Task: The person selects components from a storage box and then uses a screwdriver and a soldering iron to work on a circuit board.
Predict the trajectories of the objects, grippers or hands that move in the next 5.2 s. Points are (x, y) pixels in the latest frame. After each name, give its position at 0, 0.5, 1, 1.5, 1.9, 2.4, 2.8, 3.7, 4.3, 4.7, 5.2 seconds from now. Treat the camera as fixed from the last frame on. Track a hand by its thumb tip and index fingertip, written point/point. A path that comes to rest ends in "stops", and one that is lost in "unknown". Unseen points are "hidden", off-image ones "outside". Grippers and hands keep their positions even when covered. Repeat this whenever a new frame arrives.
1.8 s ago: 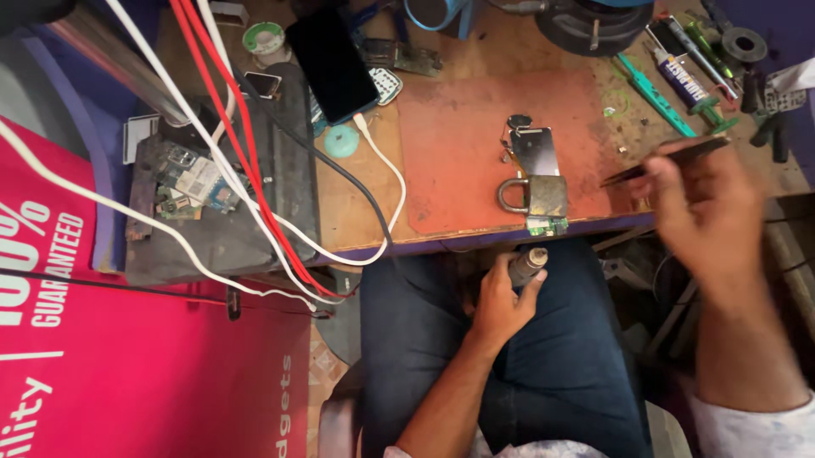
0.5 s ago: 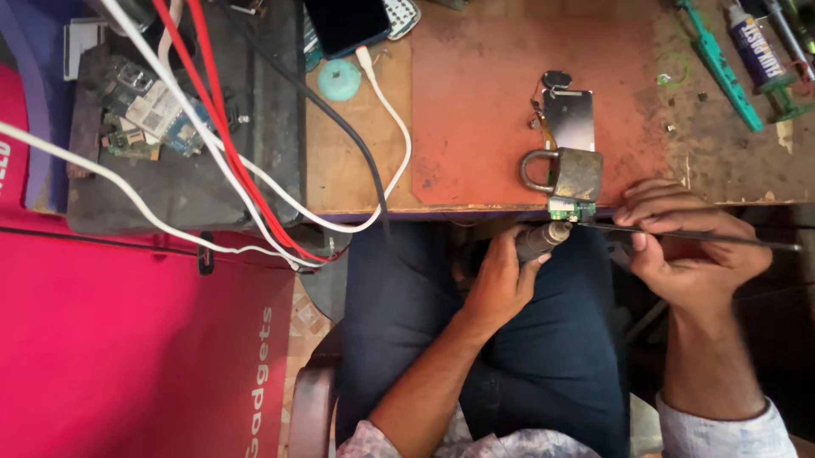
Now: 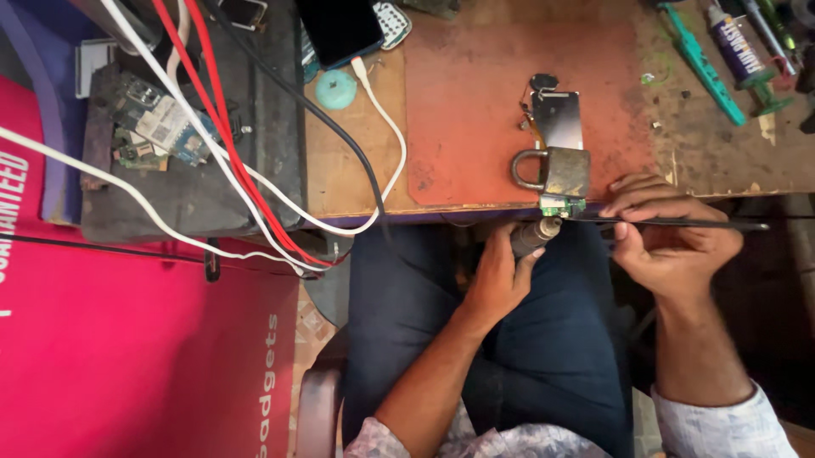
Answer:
hot air gun handpiece: (535, 235) (536, 223) stops
long black tweezers: (670, 223) (692, 220) (688, 222) (682, 219) (683, 215) (681, 219) (690, 217) (682, 213) stops
right hand: (618, 216)/(633, 213) (633, 219)/(651, 215) (632, 218)/(647, 210) (628, 215)/(641, 206) (627, 213)/(640, 204) (625, 217)/(637, 211) (631, 215)/(644, 208) (628, 211)/(639, 202) stops

